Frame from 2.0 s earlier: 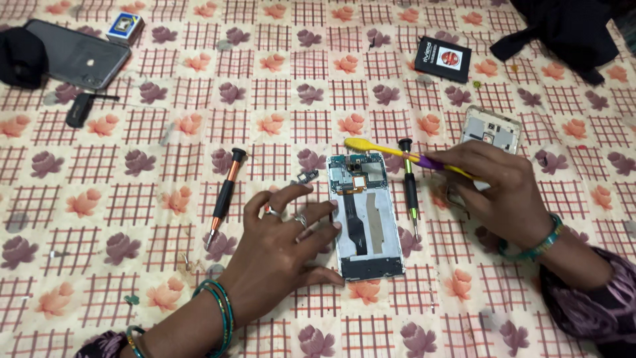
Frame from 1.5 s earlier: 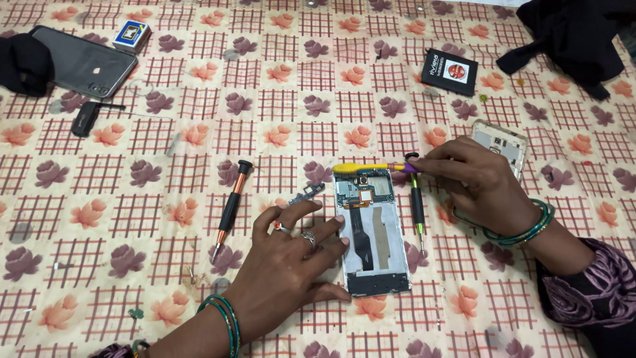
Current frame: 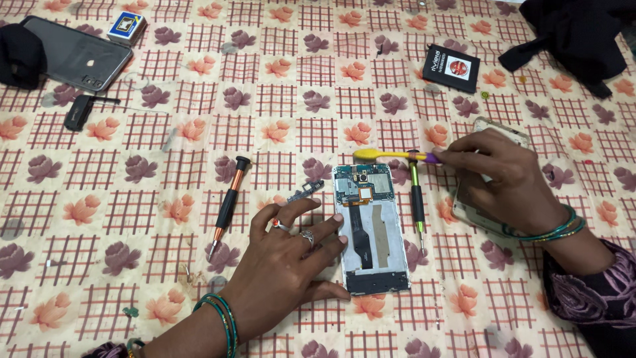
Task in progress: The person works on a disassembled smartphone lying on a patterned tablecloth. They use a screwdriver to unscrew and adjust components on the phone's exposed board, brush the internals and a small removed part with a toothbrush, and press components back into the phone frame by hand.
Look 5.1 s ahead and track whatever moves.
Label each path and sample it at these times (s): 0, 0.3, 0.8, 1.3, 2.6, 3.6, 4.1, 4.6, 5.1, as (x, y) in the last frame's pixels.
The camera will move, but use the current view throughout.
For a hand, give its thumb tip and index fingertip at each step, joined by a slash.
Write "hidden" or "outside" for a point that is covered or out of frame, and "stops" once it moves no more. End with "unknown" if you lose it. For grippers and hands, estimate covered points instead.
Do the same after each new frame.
yellow and purple toothbrush: (425, 157) (435, 156) (455, 161) (403, 155) (454, 179) (424, 215) (461, 319) (390, 173) (399, 213)
left hand: (344, 298)/(338, 247) (344, 298)/(338, 246) (342, 298)/(337, 246) (343, 299)/(336, 246) (344, 299)/(335, 247) (343, 298)/(334, 246) (343, 298)/(333, 243) (344, 298)/(329, 241) (347, 296)/(332, 220)
right hand: (456, 177)/(438, 159) (462, 176)/(449, 157) (482, 176)/(468, 158) (444, 179)/(417, 157) (479, 215)/(474, 192) (445, 267)/(441, 237) (475, 336)/(459, 305) (427, 204)/(411, 177) (452, 259)/(428, 222)

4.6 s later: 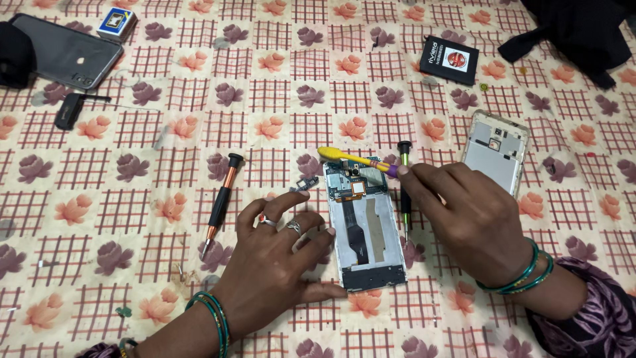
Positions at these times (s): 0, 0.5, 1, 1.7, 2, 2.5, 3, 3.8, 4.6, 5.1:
yellow and purple toothbrush: (388, 169) (396, 210) (423, 191) (405, 174) (417, 179) (429, 168) (442, 167) (407, 156) (391, 158) (467, 176)
left hand: (342, 295)/(327, 239) (345, 294)/(328, 217) (346, 298)/(321, 196) (347, 299)/(315, 195) (347, 298)/(317, 197) (347, 298)/(319, 197) (344, 296)/(335, 223) (344, 294)/(333, 233) stops
right hand: (425, 200)/(409, 172) (451, 255)/(427, 219) (455, 215)/(437, 192) (440, 196)/(421, 170) (448, 195)/(427, 175) (459, 187)/(441, 168) (472, 182)/(455, 163) (445, 177)/(421, 156) (444, 181)/(408, 155) (496, 183)/(474, 164)

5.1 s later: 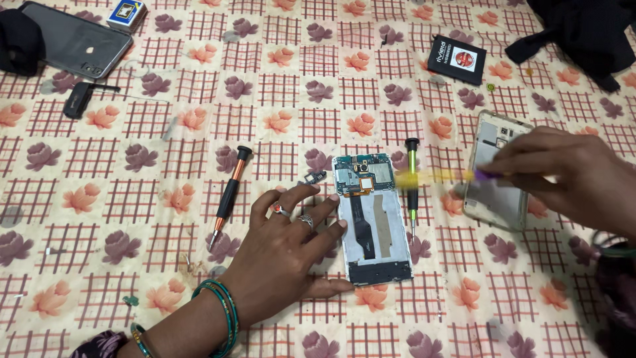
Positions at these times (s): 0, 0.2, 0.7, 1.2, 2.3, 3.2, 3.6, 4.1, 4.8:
yellow and purple toothbrush: (471, 175) (459, 179) (424, 215) (448, 272) (426, 288) (443, 253) (389, 215) (418, 154) (383, 203)
small narrow circuit board strip: (312, 179) (312, 179) (312, 179) (304, 184) (358, 172) (320, 223) (317, 219) (317, 219) (316, 224)
opened smartphone with exposed board: (372, 219) (372, 219) (372, 219) (372, 219) (372, 219) (372, 219) (370, 221) (397, 210) (397, 210)
left hand: (348, 289)/(337, 229) (346, 289)/(336, 228) (345, 290)/(335, 219) (290, 204)/(279, 181) (351, 179)/(347, 171) (300, 256)/(295, 242) (346, 281)/(318, 179) (337, 258)/(325, 206) (299, 249)/(290, 225)
right hand: (498, 183)/(477, 164) (496, 191)/(478, 176) (464, 237)/(444, 219) (487, 280)/(456, 268) (391, 181)/(380, 165) (477, 266)/(470, 251) (405, 244)/(398, 174) (447, 179)/(445, 170) (420, 217)/(400, 193)

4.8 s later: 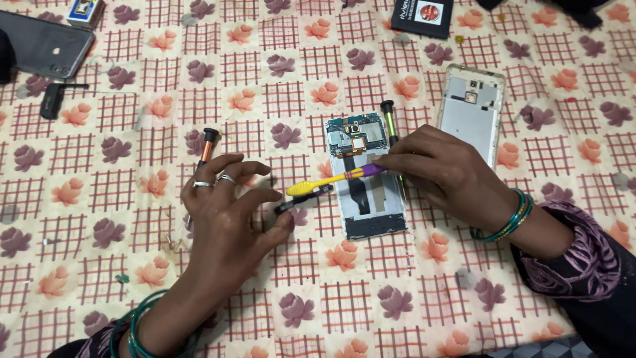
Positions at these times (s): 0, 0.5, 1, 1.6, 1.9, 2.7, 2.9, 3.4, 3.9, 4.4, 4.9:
yellow and purple toothbrush: (362, 171) (347, 181) (354, 186) (394, 169) (381, 172) (369, 173) (378, 152) (374, 179) (363, 184) (396, 139) (393, 142)
small narrow circuit board strip: (301, 199) (298, 202) (311, 197) (310, 199) (305, 201) (320, 199) (317, 199) stops
left hand: (287, 223)/(275, 201) (275, 229)/(266, 209) (282, 229)/(273, 214) (288, 223)/(280, 211) (290, 226)/(280, 218) (293, 227)/(287, 218) (292, 226)/(285, 219) stops
right hand: (403, 182)/(379, 160) (393, 187)/(362, 171) (404, 187)/(372, 178) (435, 164)/(416, 160) (427, 169)/(406, 159) (414, 173)/(387, 163) (410, 155)/(392, 147) (415, 181)/(393, 169) (397, 172)/(382, 174) (435, 148)/(413, 138) (428, 150)/(413, 138)

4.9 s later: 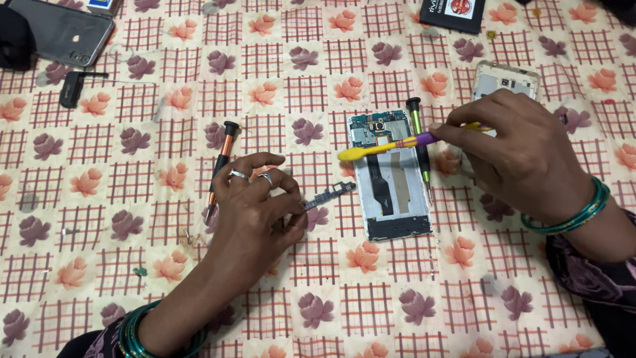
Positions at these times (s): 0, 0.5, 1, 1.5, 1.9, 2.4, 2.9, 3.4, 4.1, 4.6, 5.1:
yellow and purple toothbrush: (414, 140) (400, 143) (402, 142) (390, 157) (380, 170) (370, 198) (368, 219) (368, 218) (398, 156) (397, 161) (365, 196)
small narrow circuit board strip: (329, 195) (327, 189) (325, 189) (314, 178) (313, 170) (315, 174) (319, 172) (320, 174) (317, 178) (322, 186) (323, 187)
left hand: (302, 222)/(298, 216) (306, 224)/(297, 213) (308, 218)/(293, 211) (304, 211)/(290, 202) (301, 211)/(288, 205) (301, 209)/(292, 209) (302, 209)/(292, 209) (301, 208)/(293, 208) (302, 210)/(290, 199) (304, 213)/(292, 200) (298, 215)/(286, 199)
right hand: (449, 150)/(435, 137) (444, 153)/(425, 141) (445, 154)/(426, 133) (439, 169)/(410, 147) (421, 180)/(399, 167) (406, 221)/(391, 200) (403, 235)/(395, 225) (404, 237)/(397, 224) (428, 186)/(420, 163) (426, 188)/(418, 164) (405, 213)/(386, 194)

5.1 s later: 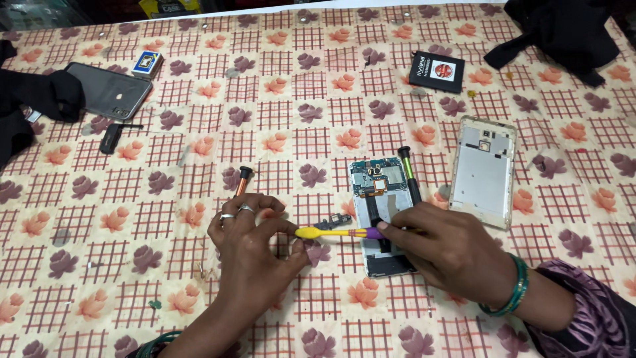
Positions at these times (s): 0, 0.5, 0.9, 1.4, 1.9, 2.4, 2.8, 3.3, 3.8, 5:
yellow and purple toothbrush: (367, 233) (364, 231) (392, 210) (379, 214) (397, 196) (373, 252) (370, 268) (359, 283) stops
small narrow circuit board strip: (327, 224) (326, 223) (352, 210) (330, 220) (323, 218) (323, 216) (310, 197) (317, 198) (376, 162) (368, 154)
green and black screwdriver: (412, 189) (412, 189) (412, 189) (412, 189) (412, 189) (412, 189) (412, 189) (430, 188) (413, 193) (413, 193)
left hand: (302, 251)/(291, 235) (303, 250)/(290, 231) (304, 250)/(294, 234) (308, 248)/(298, 231) (302, 249)/(295, 235) (307, 254)/(292, 241) (289, 231)/(283, 221) (299, 232)/(291, 222) (354, 170)/(349, 172) (334, 169)/(341, 158)
right hand: (405, 250)/(386, 231) (406, 250)/(381, 231) (435, 224)/(408, 208) (422, 230)/(400, 212) (431, 201)/(411, 192) (419, 257)/(400, 257) (403, 293)/(390, 274) (442, 194)/(434, 183) (411, 170)/(398, 152) (407, 161)/(395, 148)

